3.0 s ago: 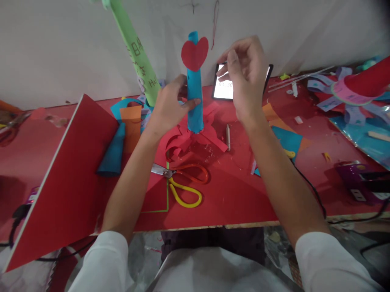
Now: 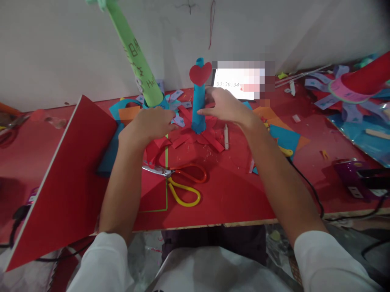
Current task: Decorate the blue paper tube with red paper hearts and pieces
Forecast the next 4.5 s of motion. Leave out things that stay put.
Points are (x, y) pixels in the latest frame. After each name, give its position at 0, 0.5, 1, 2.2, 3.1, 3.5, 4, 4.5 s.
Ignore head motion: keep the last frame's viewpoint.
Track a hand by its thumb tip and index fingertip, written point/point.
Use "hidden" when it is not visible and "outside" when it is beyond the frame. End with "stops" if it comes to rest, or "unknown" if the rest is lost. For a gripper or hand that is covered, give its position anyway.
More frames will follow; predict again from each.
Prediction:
blue and orange paper scraps: (127, 111) (127, 111) (127, 111) (127, 111) (128, 118) stops
red paper sheet with cut-out: (156, 148) (156, 148) (156, 148) (156, 148) (156, 148) (175, 155) (179, 152) (190, 145)
left hand: (174, 125)/(173, 123) (160, 95)/(160, 102) (142, 131)/(138, 147) (137, 125)/(138, 118) unknown
right hand: (195, 115)/(198, 103) (207, 105)/(231, 107) (224, 137)/(228, 154) (216, 145)/(226, 160) (201, 160)/(199, 163) (194, 167)/(190, 166) (196, 163)/(191, 164) (206, 148)/(201, 138)

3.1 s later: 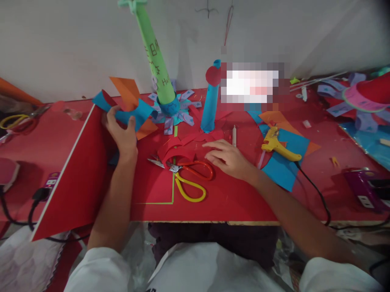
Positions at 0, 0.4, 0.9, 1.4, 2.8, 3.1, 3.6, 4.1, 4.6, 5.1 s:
red paper sheet with cut-out: (176, 150) (185, 150) (189, 147) (201, 141) (204, 150) (198, 139) (195, 138) (194, 140) (197, 140) (207, 146)
right hand: (209, 157)/(206, 160) (202, 163)/(197, 163) (205, 159)/(199, 161) (215, 145)/(211, 136) (223, 136)/(224, 131) (223, 139)/(220, 133) (219, 139)/(220, 135) (219, 139)/(220, 138) (218, 140)/(218, 138) (209, 155)/(207, 137)

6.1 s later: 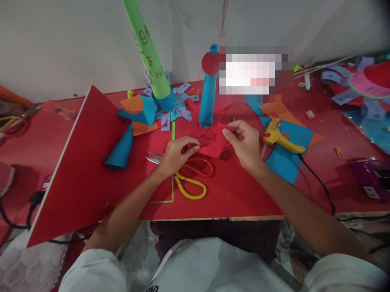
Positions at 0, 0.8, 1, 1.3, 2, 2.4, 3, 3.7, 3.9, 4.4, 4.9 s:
red paper sheet with cut-out: (212, 144) (209, 144) (209, 144) (209, 145) (212, 145) (211, 143) (206, 144) (202, 131) (203, 130) (200, 146) (199, 143)
left hand: (199, 146)/(199, 147) (191, 140)/(193, 135) (192, 139)/(193, 135) (194, 140)/(194, 135) (202, 153)/(206, 142) (201, 155)/(204, 147) (185, 134)/(187, 127) (177, 136)/(186, 128) (180, 131)/(183, 130) (195, 146)/(194, 146) (194, 139)/(193, 142)
right hand: (222, 130)/(225, 131) (222, 129)/(225, 133) (222, 130)/(226, 133) (221, 130)/(226, 133) (219, 131)/(226, 135) (221, 129)/(226, 129) (234, 122)/(230, 131) (230, 127)/(233, 126) (232, 126)/(234, 124) (213, 141)/(213, 139) (210, 145)/(210, 142)

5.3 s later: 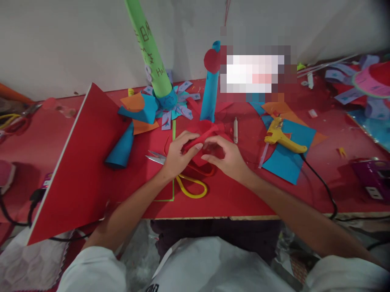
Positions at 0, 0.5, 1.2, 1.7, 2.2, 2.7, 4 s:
red paper sheet with cut-out: (204, 140) (207, 149) (218, 155) (215, 143) (211, 153) (207, 139) (204, 148)
left hand: (203, 145)/(202, 141) (197, 139)/(196, 129) (200, 151)/(210, 148) (194, 146)/(198, 147) (198, 150)/(202, 152) (200, 152)/(204, 146) (203, 144)/(197, 146)
right hand: (200, 157)/(203, 146) (210, 154)/(209, 152) (219, 148)/(218, 141) (222, 133)/(233, 130) (222, 131)/(218, 135) (206, 149)/(207, 144) (207, 150)/(201, 136)

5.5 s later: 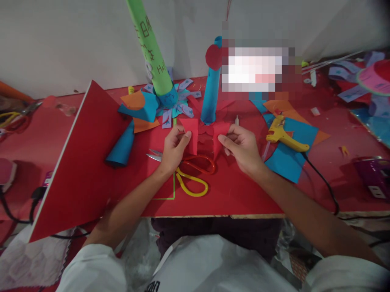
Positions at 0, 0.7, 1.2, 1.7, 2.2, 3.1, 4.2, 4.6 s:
left hand: (193, 131)/(185, 137) (202, 140)/(191, 149) (205, 142)/(195, 145) (203, 142)/(195, 139) (203, 143)/(196, 136) (208, 144)/(198, 142) (213, 148)/(202, 140) (209, 147)/(204, 136)
right hand: (217, 135)/(221, 138) (213, 138)/(217, 145) (213, 139)/(218, 146) (214, 140)/(219, 146) (215, 138)/(224, 146) (212, 141)/(220, 149) (210, 141)/(211, 141) (211, 140)/(213, 140)

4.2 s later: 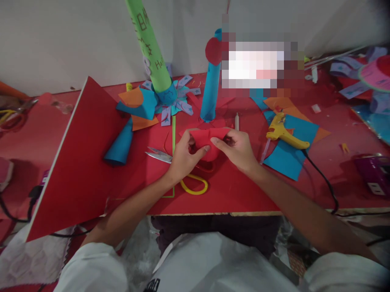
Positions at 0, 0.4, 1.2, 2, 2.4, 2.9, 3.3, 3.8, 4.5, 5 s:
red paper sheet with cut-out: (208, 141) (210, 139) (212, 158) (202, 164) (202, 162) (202, 160) (202, 160) (202, 160) (202, 159) (210, 140)
left hand: (212, 146)/(202, 138) (209, 145)/(204, 134) (198, 135)/(203, 142) (194, 142)/(200, 143) (198, 141)/(196, 140) (200, 141)/(195, 143) (203, 140)/(194, 143) (204, 139)/(197, 142) (203, 139)/(198, 141) (212, 150)/(204, 148)
right hand: (210, 138)/(211, 138) (210, 138)/(213, 138) (224, 165)/(223, 162) (206, 170)/(200, 174) (206, 169)/(201, 168) (206, 167)/(201, 166) (206, 168)/(201, 167) (206, 167)/(201, 167) (207, 166)/(202, 166) (215, 137)/(217, 136)

